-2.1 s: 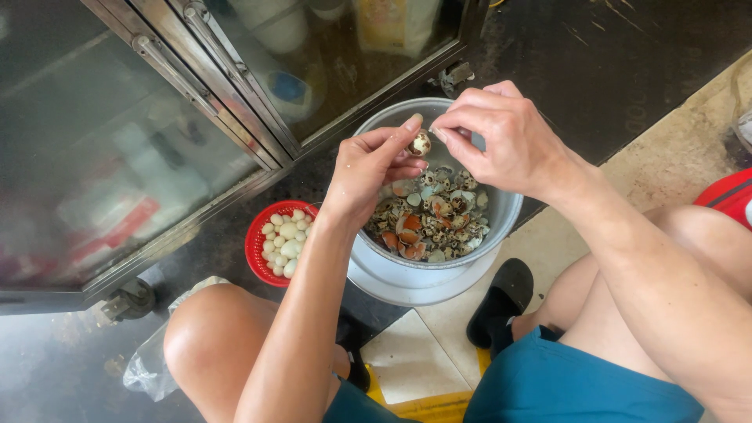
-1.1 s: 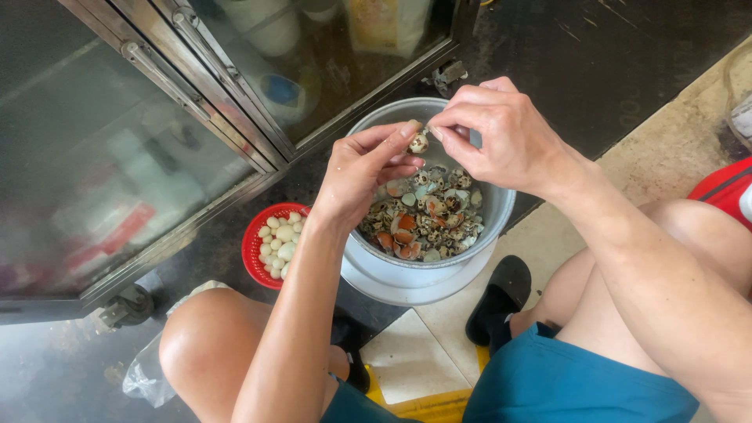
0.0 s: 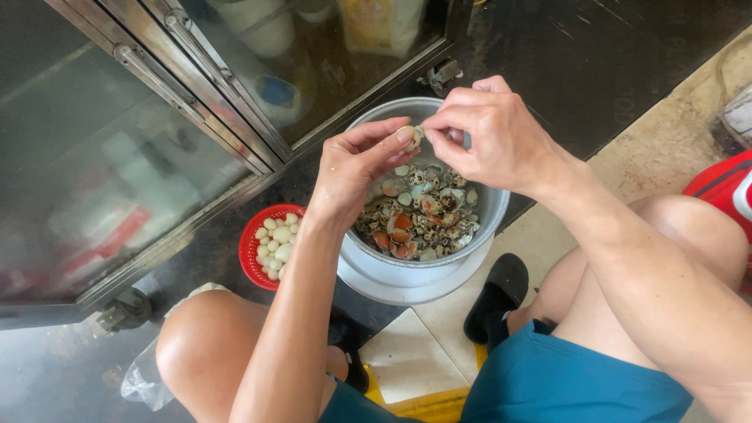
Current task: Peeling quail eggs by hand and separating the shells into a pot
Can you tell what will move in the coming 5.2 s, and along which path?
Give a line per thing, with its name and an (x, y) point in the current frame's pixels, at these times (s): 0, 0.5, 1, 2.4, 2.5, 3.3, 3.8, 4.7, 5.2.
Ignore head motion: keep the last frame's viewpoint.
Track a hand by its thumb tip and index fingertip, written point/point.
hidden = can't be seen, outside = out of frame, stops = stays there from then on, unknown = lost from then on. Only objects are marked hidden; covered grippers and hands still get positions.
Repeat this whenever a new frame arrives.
quail egg: (411, 137) (414, 140) (412, 139) (410, 142) (410, 140) (390, 139) (396, 140) (397, 150) (381, 144)
left hand: (407, 138)/(408, 121) (402, 135)/(412, 128) (404, 139)/(407, 121) (412, 135)/(406, 126) (410, 134)/(405, 123) (392, 128)/(395, 122) (406, 144)/(405, 127) (400, 148)/(404, 144) (374, 124)/(399, 135)
right hand: (429, 130)/(426, 136) (436, 128)/(432, 132) (425, 136)/(420, 137) (421, 142)/(416, 142) (426, 136)/(420, 138) (436, 116)/(433, 113) (454, 99)/(447, 99) (477, 59)/(475, 58) (456, 103)/(454, 93)

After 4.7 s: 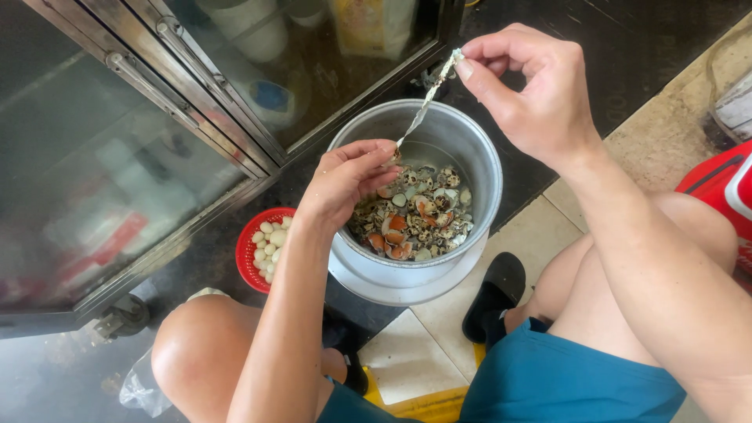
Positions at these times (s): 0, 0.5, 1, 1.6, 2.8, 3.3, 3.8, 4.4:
quail egg: (389, 153) (372, 147) (314, 169) (263, 188) hidden hidden hidden hidden
quail egg: hidden hidden hidden hidden (395, 152) (396, 135) (389, 139) (399, 142)
left hand: (392, 150)/(395, 147) (365, 127)/(390, 137) (377, 182)/(377, 179) (272, 187)/(270, 183) (382, 139)/(399, 165) (390, 128)/(399, 120) (381, 133)/(393, 128) (387, 150)/(398, 127)
right hand: (463, 62)/(461, 61) (444, 105)/(441, 95) (445, 188)/(447, 182) (374, 191)/(385, 189) (392, 171)/(395, 140) (402, 135)/(405, 130) (401, 137)/(400, 135) (417, 119)/(418, 120)

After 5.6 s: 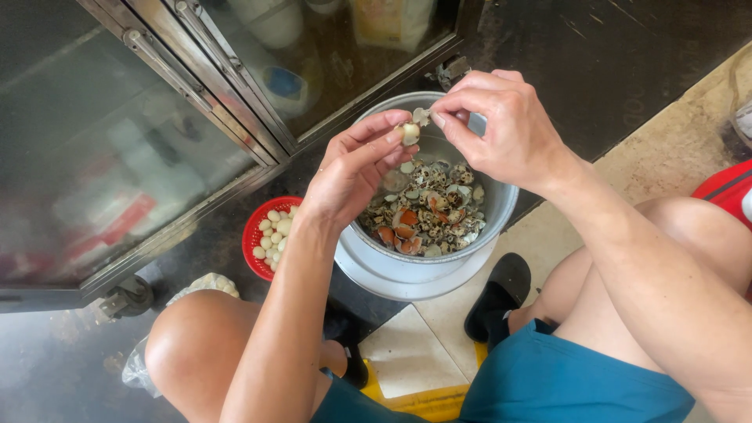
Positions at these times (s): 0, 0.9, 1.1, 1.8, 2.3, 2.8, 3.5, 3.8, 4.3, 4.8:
quail egg: (409, 134) (401, 138) (399, 141) (405, 131) (395, 128) (397, 127) (377, 123) (371, 159) (284, 168) (273, 235)
left hand: (398, 136)/(406, 117) (421, 144)/(415, 125) (419, 150)/(412, 129) (420, 145)/(408, 114) (411, 141)/(404, 107) (411, 145)/(401, 96) (404, 132)/(388, 104) (415, 145)/(375, 111) (308, 159)/(308, 166) (280, 240)/(275, 231)
right hand: (435, 117)/(435, 117) (415, 139)/(414, 135) (420, 139)/(413, 139) (430, 120)/(429, 127) (435, 118)/(432, 121) (444, 114)/(443, 115) (441, 151)/(440, 152) (438, 149)/(435, 150) (404, 175)/(402, 179) (395, 171)/(399, 167)

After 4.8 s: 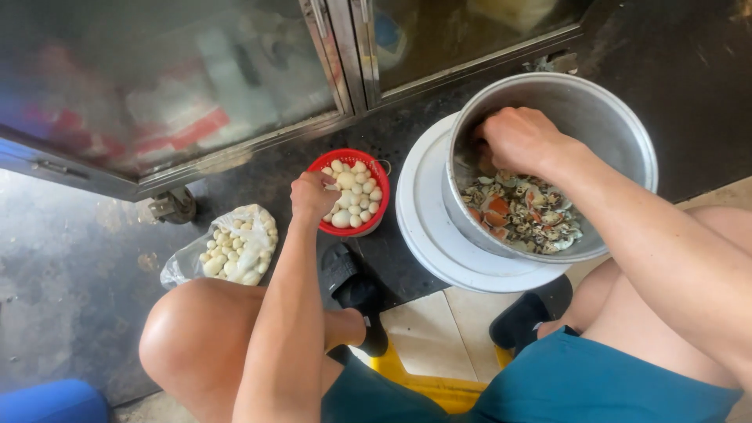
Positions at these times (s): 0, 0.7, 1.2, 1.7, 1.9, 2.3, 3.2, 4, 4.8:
quail egg: hidden (512, 143) (567, 123) (586, 118) (583, 116) (586, 109) (572, 113) (568, 115) (583, 117)
left hand: (337, 193)/(333, 182) (447, 81)/(452, 83) (549, 105)/(556, 130) (595, 104)/(582, 113) (578, 99)/(570, 113) (562, 114)/(540, 151) (574, 87)/(570, 99) (577, 91)/(561, 103) (591, 113)/(585, 95)
right hand: (493, 155)/(495, 153) (505, 160)/(503, 134) (549, 142)/(571, 111) (574, 133)/(581, 103) (577, 129)/(583, 94) (582, 129)/(597, 86) (591, 104)/(597, 97) (602, 112)/(589, 114) (619, 100)/(609, 98)

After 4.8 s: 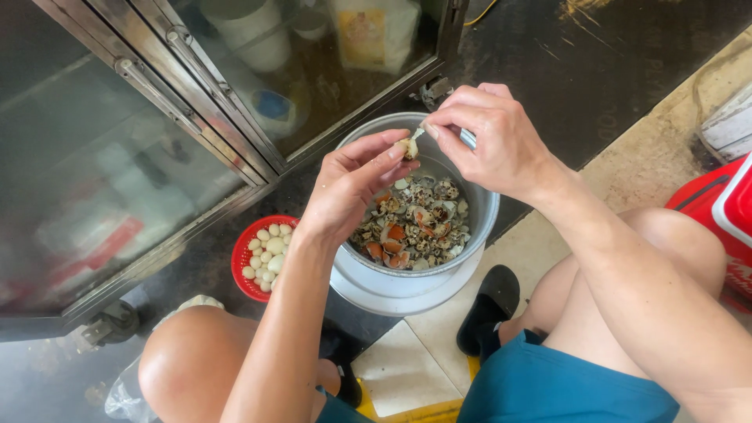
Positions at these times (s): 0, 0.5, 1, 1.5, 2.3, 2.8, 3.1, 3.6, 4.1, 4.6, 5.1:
quail egg: (408, 149) (402, 149) (404, 146) (405, 158) (398, 154) (400, 154) (400, 153) (394, 158) (381, 146) (361, 148) (369, 156)
left hand: (407, 146)/(407, 130) (401, 142)/(399, 132) (404, 146)/(398, 134) (398, 151)/(405, 137) (401, 151)/(393, 141) (401, 147)/(397, 139) (397, 149)/(401, 137) (389, 145)/(397, 138) (375, 142)/(381, 128) (357, 131)/(377, 141) (391, 177)/(373, 168)
right hand: (432, 127)/(424, 128) (422, 144)/(411, 142) (425, 138)/(416, 139) (435, 132)/(426, 131) (418, 151)/(410, 156) (418, 151)/(415, 160) (425, 143)/(418, 147) (432, 135)/(427, 138) (441, 121)/(435, 124) (446, 115)/(439, 121) (446, 166)/(437, 162)

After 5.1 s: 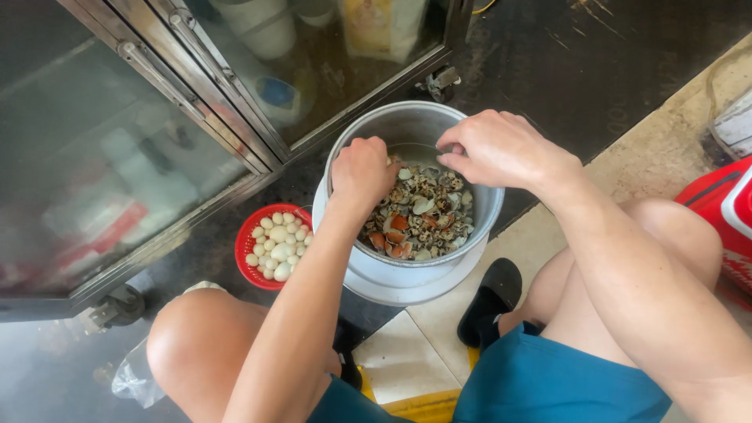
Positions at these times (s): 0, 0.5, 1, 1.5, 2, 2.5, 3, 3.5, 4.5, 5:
quail egg: (372, 145) (378, 151) (269, 197) (262, 231) hidden hidden hidden hidden hidden hidden
left hand: (394, 167)/(376, 158) (381, 159)/(381, 143) (278, 194)/(271, 194) (274, 232)/(263, 226) (286, 151)/(286, 145) (372, 149)/(370, 137) (376, 153)/(372, 145) (368, 151)/(371, 144) (381, 152)/(379, 143) (383, 152)/(379, 142)
right hand: (449, 157)/(440, 152) (437, 164)/(438, 168) (396, 185)/(416, 183) (439, 181)/(437, 175) (428, 232)/(416, 227) (398, 182)/(396, 177) (406, 182)/(404, 169) (403, 175)/(399, 162) (413, 214)/(411, 193) (416, 163)/(400, 147)

